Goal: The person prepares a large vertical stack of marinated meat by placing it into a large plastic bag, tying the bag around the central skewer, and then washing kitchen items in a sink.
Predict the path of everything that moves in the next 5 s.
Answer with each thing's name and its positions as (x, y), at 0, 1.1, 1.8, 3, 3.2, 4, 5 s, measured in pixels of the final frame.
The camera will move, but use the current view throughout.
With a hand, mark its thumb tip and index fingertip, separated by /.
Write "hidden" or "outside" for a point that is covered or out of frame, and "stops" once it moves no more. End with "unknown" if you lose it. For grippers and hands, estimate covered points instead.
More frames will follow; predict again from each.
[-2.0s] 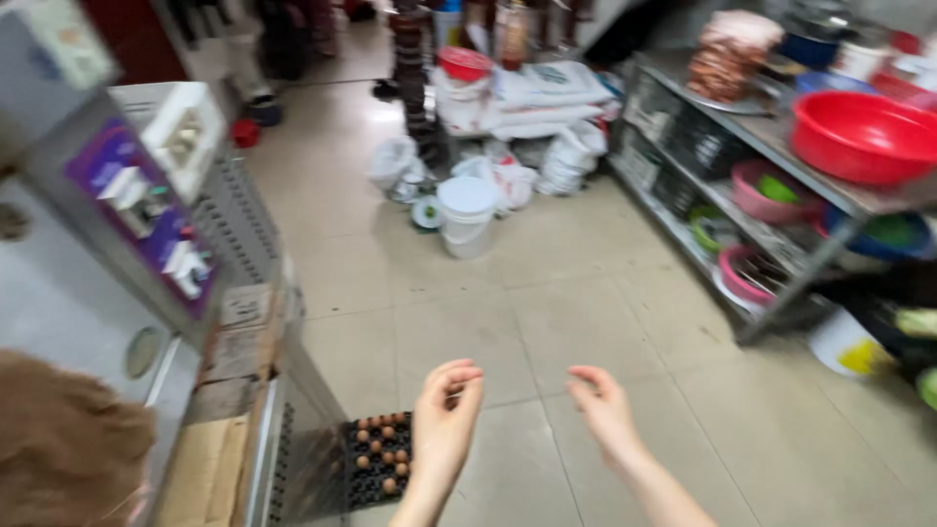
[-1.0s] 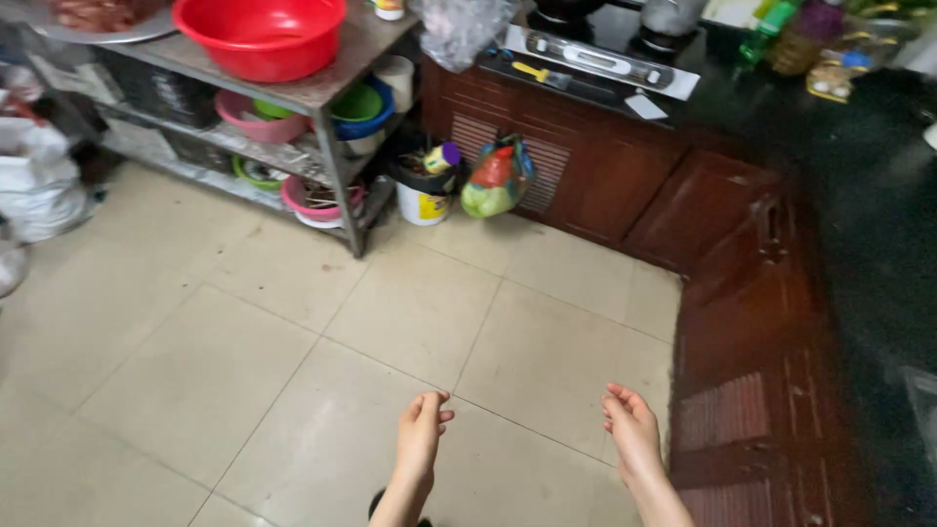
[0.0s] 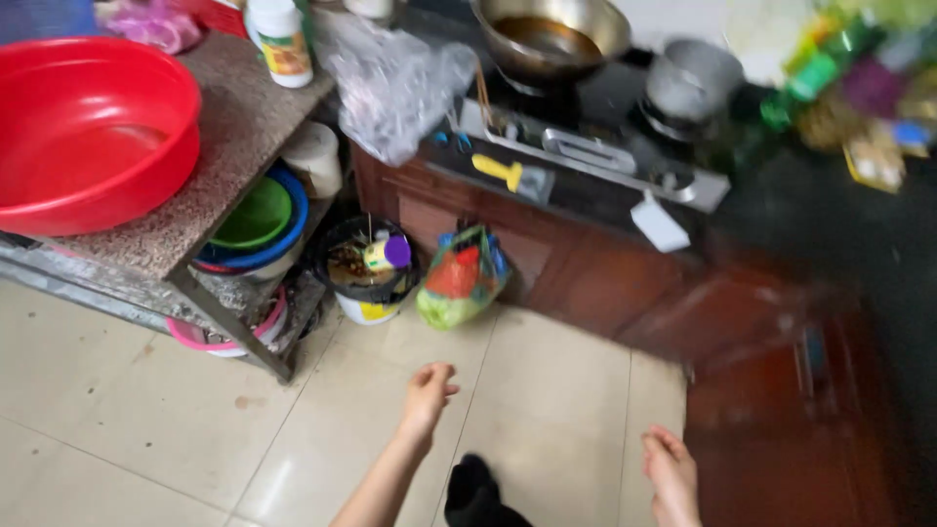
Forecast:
red plastic basin: (80, 132) (49, 132) (73, 176) outside outside (118, 441) (847, 400)
blue plastic colander: (44, 18) (44, 18) (44, 18) outside outside outside outside
left hand: (445, 362)/(455, 368) (120, 203)/(129, 214) (166, 262)/(173, 265) outside outside (238, 400)/(232, 411) (710, 365)/(708, 373)
right hand: (646, 437)/(648, 429) (349, 132)/(348, 128) (242, 139)/(236, 139) (23, 25)/(43, 50) (37, 27)/(32, 41) outside outside

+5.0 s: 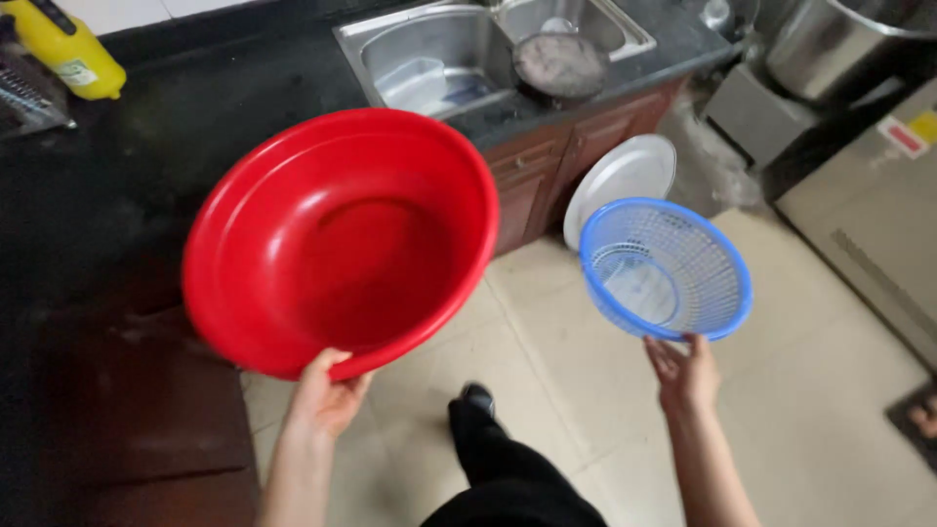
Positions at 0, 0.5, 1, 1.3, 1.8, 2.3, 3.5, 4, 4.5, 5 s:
red plastic basin: (341, 242) (332, 104) (327, 26) (326, 25) (326, 25) (326, 25) hidden hidden hidden hidden
blue plastic colander: (665, 269) (607, 79) (552, 62) (503, 49) (480, 89) hidden hidden hidden hidden hidden
left hand: (346, 357)/(353, 353) (355, 194)/(363, 194) (363, 117)/(373, 118) (390, 141)/(394, 146) (347, 199)/(346, 201) (394, 365)/(399, 359) outside outside outside outside
right hand: (696, 333)/(681, 333) (626, 144)/(620, 147) (589, 109)/(580, 123) (539, 86)/(531, 99) (449, 156)/(446, 169) (380, 197)/(377, 211) outside outside outside outside

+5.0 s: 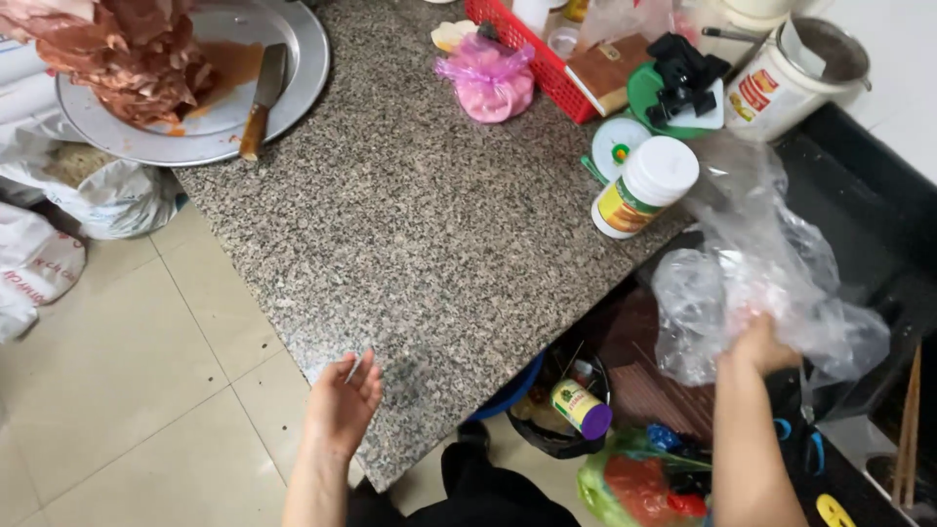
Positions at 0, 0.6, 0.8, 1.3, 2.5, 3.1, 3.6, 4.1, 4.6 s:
clear plastic bag with red stains: (761, 278) (624, 299) (484, 237) (321, 162) (336, 47) (320, 55) (379, 135) (350, 156) (301, 160)
left hand: (344, 362)/(348, 357) (223, 345)/(235, 340) (146, 349)/(159, 343) (67, 347)/(98, 343) (290, 51)/(315, 34) (283, 56)/(331, 24) (294, 51)/(302, 66) (295, 123)/(307, 140) (250, 89)/(293, 83)
right hand: (758, 312)/(792, 327) (591, 353)/(665, 382) (412, 318)/(457, 326) (291, 273)/(341, 258) (375, 290)/(377, 291) (354, 178)/(391, 184) (460, 243)/(469, 236) (406, 207)/(429, 203) (392, 147)/(417, 125)

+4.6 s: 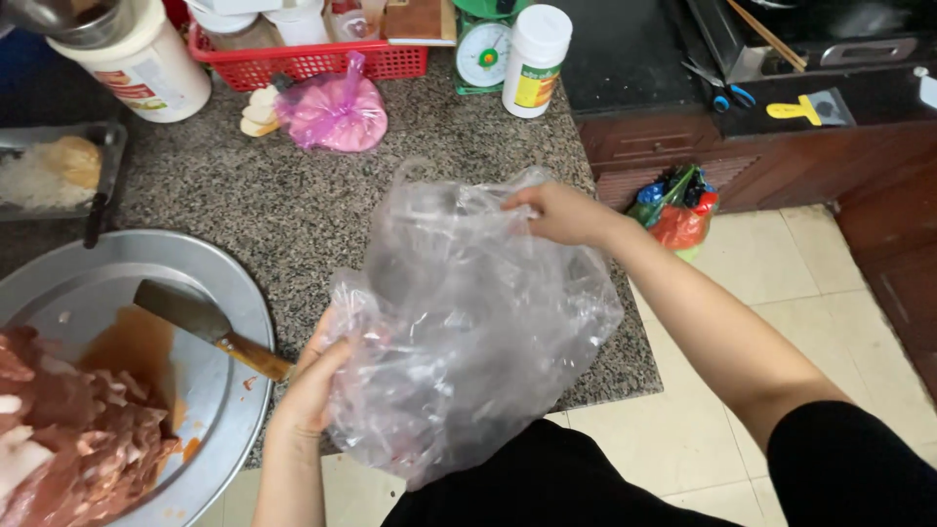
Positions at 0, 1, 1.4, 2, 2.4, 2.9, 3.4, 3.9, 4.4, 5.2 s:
clear plastic bag with red stains: (468, 329) (408, 335) (418, 343) (502, 264) (493, 263) (512, 223) (577, 201) (626, 242) (694, 315) (642, 240)
clear plastic bag: hidden hidden hidden (566, 347) (566, 347) (566, 347) (566, 347) (566, 347) (525, 241) hidden
left hand: (354, 347)/(353, 301) (341, 327)/(330, 272) (410, 320)/(380, 245) (330, 363)/(346, 335) (356, 356)/(362, 347) (309, 327)/(303, 296) (345, 227)/(351, 208) (515, 257)/(536, 251) (461, 241)/(452, 234) (455, 226)/(506, 176)
right hand: (520, 229)/(504, 196) (453, 193)/(436, 179) (449, 305)/(385, 235) (644, 84)/(629, 111) (663, 130)/(657, 143) (780, 79)/(775, 82) (889, 119)/(875, 124) (688, 334)/(773, 197) (712, 322)/(709, 275) (686, 247)/(664, 135)

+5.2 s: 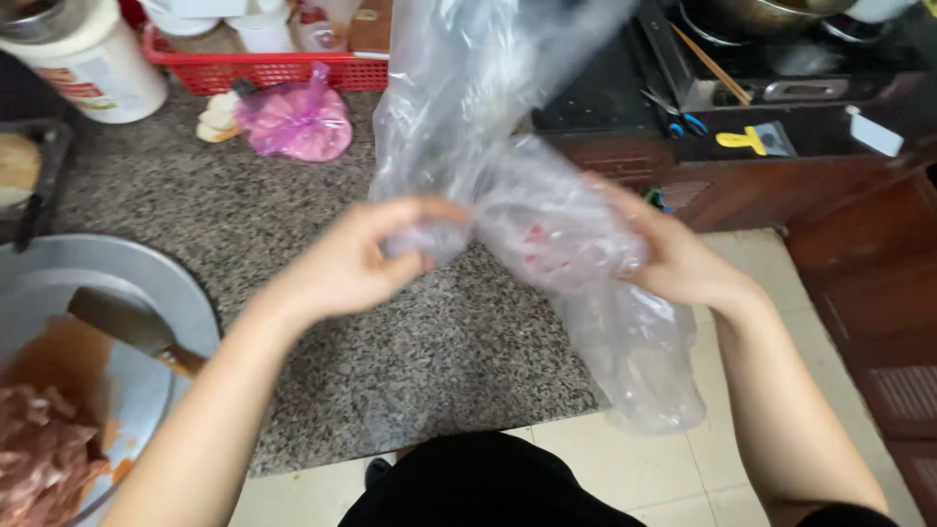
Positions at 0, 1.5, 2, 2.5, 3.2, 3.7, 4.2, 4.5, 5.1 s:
clear plastic bag with red stains: (586, 263) (351, 210) hidden hidden hidden hidden hidden hidden hidden
clear plastic bag: hidden (261, 324) (281, 293) (306, 263) (318, 274) (326, 287) (628, 441) (847, 478) outside
left hand: (405, 247)/(454, 201) (370, 457)/(353, 444) (349, 416)/(343, 394) (470, 415)/(409, 367) (292, 409)/(305, 363) (271, 395)/(258, 333) (267, 194)/(286, 218) (652, 255)/(631, 277) (861, 459)/(823, 461)
right hand: (626, 271)/(604, 167) (297, 207)/(282, 237) (373, 300)/(369, 281) (354, 260)/(356, 234) (441, 321)/(448, 272) (425, 402)/(411, 356) (777, 267)/(781, 240) (817, 521)/(821, 506) outside

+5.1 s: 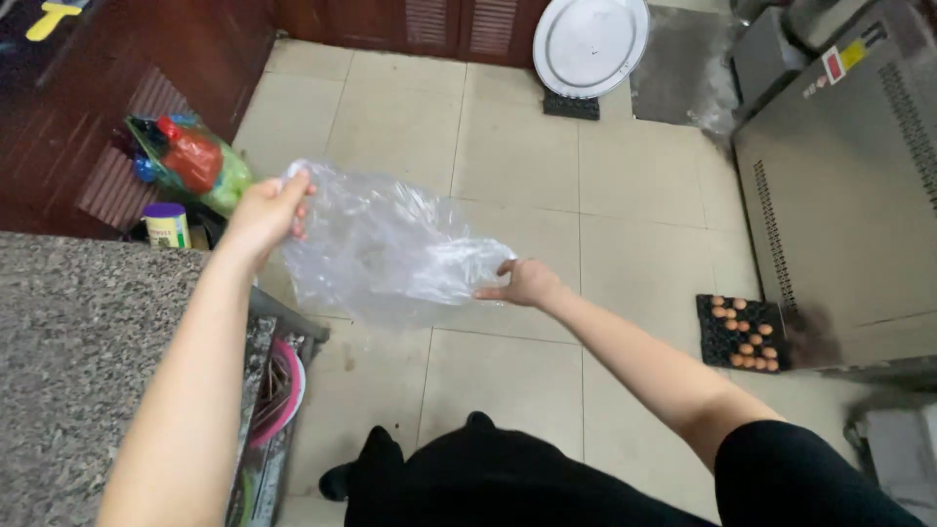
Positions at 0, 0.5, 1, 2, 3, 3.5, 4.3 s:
clear plastic bag: (388, 249) (398, 339) (358, 353) (544, 518) outside (498, 471) (511, 488)
left hand: (307, 178)/(313, 201) (268, 328)/(260, 342) unknown
right hand: (485, 298)/(505, 274) (515, 276)/(506, 269) (523, 173)/(519, 167) (585, 343)/(584, 317) (528, 324)/(512, 320) (567, 394)/(556, 398) (584, 335)/(559, 311)

